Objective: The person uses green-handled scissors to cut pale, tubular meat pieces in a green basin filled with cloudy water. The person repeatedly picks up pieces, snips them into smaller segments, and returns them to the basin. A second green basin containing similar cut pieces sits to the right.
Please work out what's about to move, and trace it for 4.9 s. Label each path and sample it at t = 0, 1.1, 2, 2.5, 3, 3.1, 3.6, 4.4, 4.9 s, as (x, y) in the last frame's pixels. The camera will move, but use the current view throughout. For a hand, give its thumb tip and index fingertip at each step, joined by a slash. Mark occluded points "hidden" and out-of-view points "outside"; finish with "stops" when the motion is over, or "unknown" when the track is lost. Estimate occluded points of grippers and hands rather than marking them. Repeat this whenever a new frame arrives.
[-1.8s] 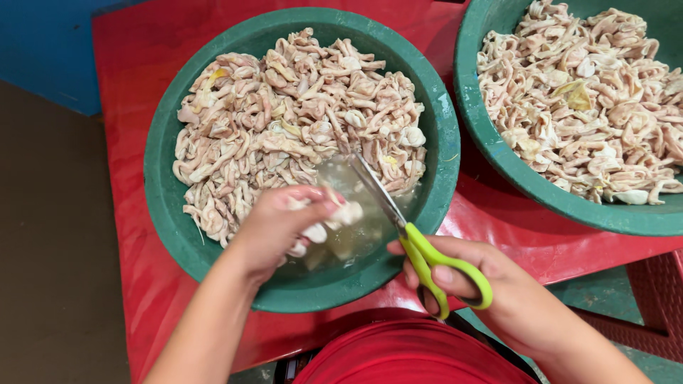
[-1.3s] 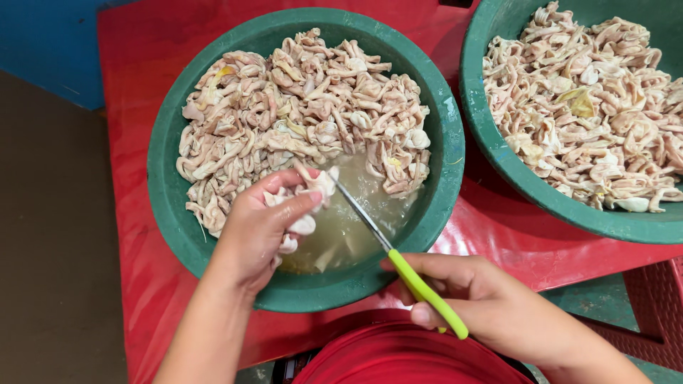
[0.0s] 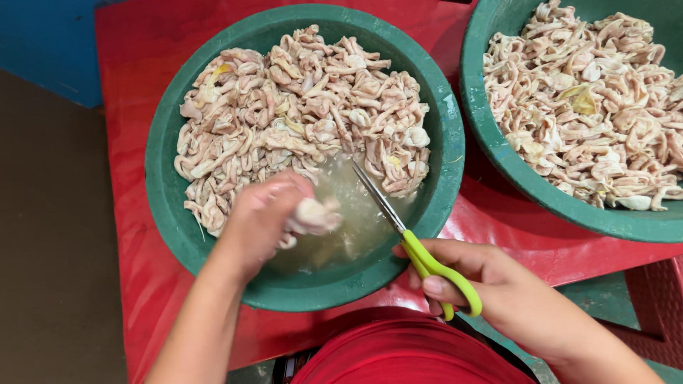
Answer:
green-handled scissors: (410, 238) (409, 239) (383, 266) (378, 247) (387, 240) (387, 242) (381, 259) (376, 259) (382, 252)
long pale intestine piece: (309, 217) (331, 232) (291, 209) (317, 216) (293, 209) (294, 209) (294, 212) (301, 215) (298, 216)
left hand: (301, 192)/(313, 203) (352, 214)/(354, 222) (297, 179)/(304, 168) (328, 196)/(328, 175) (285, 182)/(303, 174) (282, 179)/(305, 169) (292, 178)/(297, 189) (301, 185)/(308, 197) (297, 187)/(310, 199)
right hand: (422, 284)/(394, 255) (422, 290)/(400, 263) (410, 325)/(378, 288) (407, 297)/(366, 264) (460, 249)/(369, 267) (460, 252)/(367, 270) (424, 311)/(364, 276) (413, 316)/(366, 270) (411, 316)/(378, 272)

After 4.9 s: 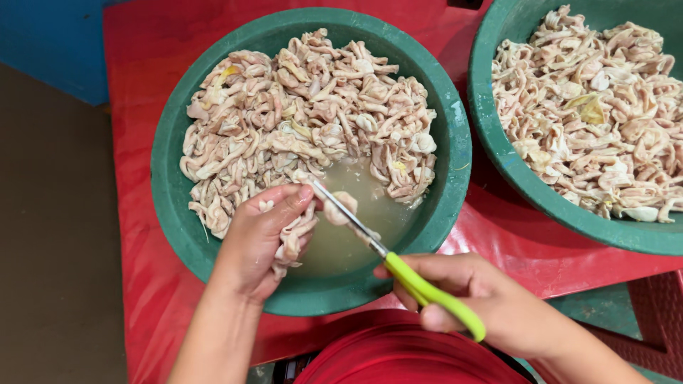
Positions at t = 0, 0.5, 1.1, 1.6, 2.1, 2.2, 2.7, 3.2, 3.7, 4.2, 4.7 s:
green-handled scissors: (391, 258) (385, 255) (410, 226) (406, 227) (406, 228) (406, 228) (411, 228) (408, 227) (406, 227) (412, 225) (414, 217)
long pale intestine piece: (305, 219) (310, 241) (301, 214) (328, 243) (305, 206) (298, 206) (256, 204) (240, 219) (257, 240) (269, 236) (294, 238)
left hand: (306, 189)/(318, 201) (335, 227)/(336, 228) (309, 194)/(322, 191) (339, 230)/(345, 228) (309, 189)/(302, 191) (319, 222)/(322, 225) (258, 165)/(289, 157) (252, 180)/(254, 175) (292, 213)/(289, 223) (292, 197)/(294, 203) (311, 210)/(311, 217)
right hand: (420, 325)/(384, 278) (415, 317)/(377, 275) (419, 281)/(389, 241) (412, 284)/(386, 245) (414, 285)/(391, 244) (414, 285)/(388, 245) (419, 284)/(391, 242) (415, 283)/(389, 241) (415, 284)/(390, 242) (423, 275)/(399, 240) (423, 259)/(396, 228)

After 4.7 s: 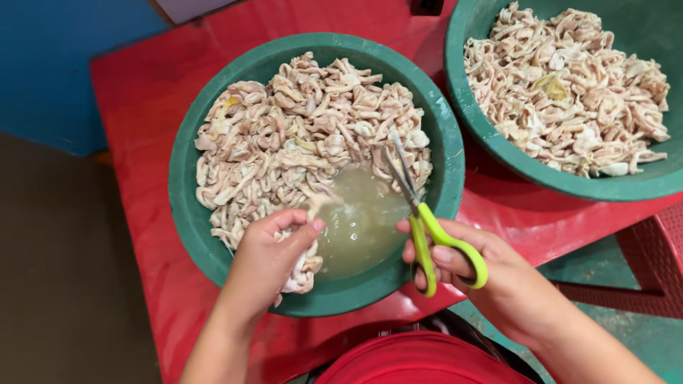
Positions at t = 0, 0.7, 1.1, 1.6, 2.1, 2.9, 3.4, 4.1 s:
green-handled scissors: (419, 213) (506, 185) outside outside (558, 172) (462, 173) (460, 180) (416, 249)
long pale intestine piece: (305, 254) (377, 225) (526, 124) hidden hidden hidden hidden hidden
short intestine piece with yellow spot: hidden hidden hidden hidden hidden hidden (383, 193) (312, 196)
left hand: (318, 224)/(319, 231) (388, 185)/(387, 194) (562, 78)/(551, 92) (576, 36)/(565, 20) (345, 196)/(342, 191) (380, 189)/(381, 175) (379, 206)/(372, 211) (309, 208)/(312, 193)
right hand: (436, 252)/(403, 228) (504, 245)/(479, 192) outside/(670, 158) outside (577, 231)/(539, 179) (493, 199)/(439, 189) (495, 213)/(441, 197) (458, 303)/(407, 268)

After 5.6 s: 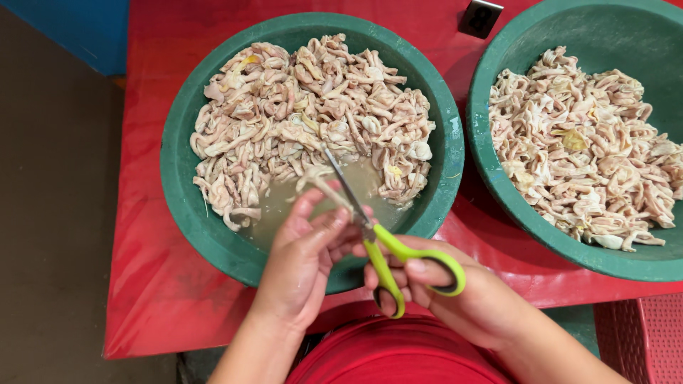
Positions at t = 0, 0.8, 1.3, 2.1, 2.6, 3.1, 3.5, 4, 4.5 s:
green-handled scissors: (374, 235) (373, 244) (374, 239) (396, 225) (401, 228) stops
short intestine piece with yellow spot: (326, 189) (335, 200) (323, 195) (319, 208) (360, 217) (326, 191) (338, 199) (343, 210) (318, 198)
left hand: (341, 212)/(340, 189) (308, 189)/(329, 188) (296, 180)/(317, 187) (318, 201)/(319, 202) (352, 213)/(356, 215) (327, 202)/(324, 188) (330, 201)/(329, 196) (340, 219)/(340, 212) (332, 200)/(322, 196)
right hand: (413, 264)/(359, 252) (413, 291)/(363, 261) (392, 293)/(360, 252) (414, 266)/(383, 242) stops

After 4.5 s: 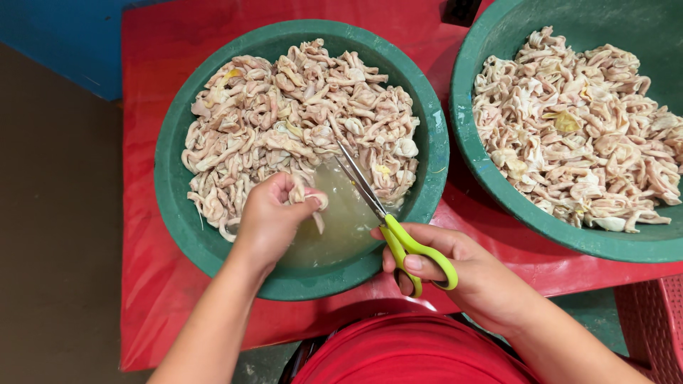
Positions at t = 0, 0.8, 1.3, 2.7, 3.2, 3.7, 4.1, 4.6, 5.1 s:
green-handled scissors: (388, 222) (372, 239) (393, 224) (396, 223) (375, 250) (384, 223) (405, 209) (406, 208) (432, 205)
short intestine piece with yellow spot: (308, 201) (305, 191) (290, 191) (320, 224) (303, 207) (301, 211) (293, 204) (284, 195) (316, 214)
left hand: (322, 201)/(312, 198) (320, 187)/(300, 189) (298, 192)/(289, 189) (321, 234)/(316, 236) (316, 191)/(319, 193) (324, 195)/(316, 204) (323, 224)/(323, 216) (285, 162)/(293, 167) (381, 191)/(366, 202)
right hand: (403, 262)/(376, 238) (390, 276)/(362, 263) (409, 264)/(383, 243) (413, 257)/(383, 243) (398, 287)/(365, 274) (395, 268)/(370, 240) (416, 244)/(391, 226) (418, 241)/(392, 225) (444, 236)/(416, 221)

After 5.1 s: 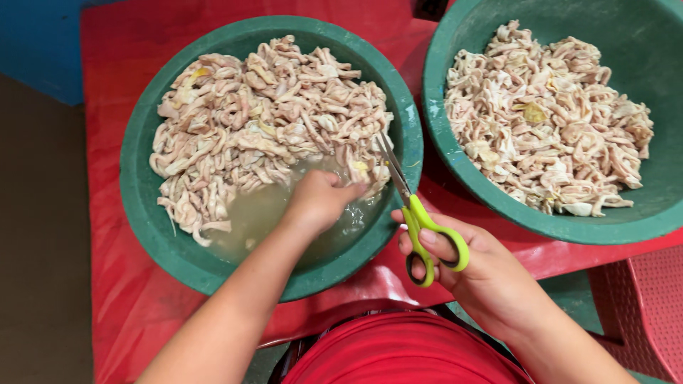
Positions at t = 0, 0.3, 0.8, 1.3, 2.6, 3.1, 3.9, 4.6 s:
green-handled scissors: (412, 204) (409, 217) (364, 255) (357, 256) (348, 240) (349, 226) (359, 221) (403, 199)
short intestine piece with yellow spot: (296, 218) (315, 228) (273, 214) (279, 214) (289, 213) (314, 224) (299, 207) (286, 192)
short pale intestine piece: hidden hidden (279, 179) (282, 179) (306, 193) (320, 192) (316, 209) hidden
left hand: (362, 191)/(347, 203) (342, 193)/(352, 196) (278, 183)/(290, 165) (277, 185)/(286, 165) (277, 173)/(287, 174) (309, 195)/(320, 192) (312, 208)/(315, 207) (285, 163)/(296, 167)
right hand: (425, 234)/(397, 221) (426, 250)/(396, 236) (391, 301)/(355, 276) (385, 297)/(346, 276) (389, 270)/(336, 259) (355, 271)/(343, 248) (370, 265)/(348, 247) (411, 240)/(389, 214)

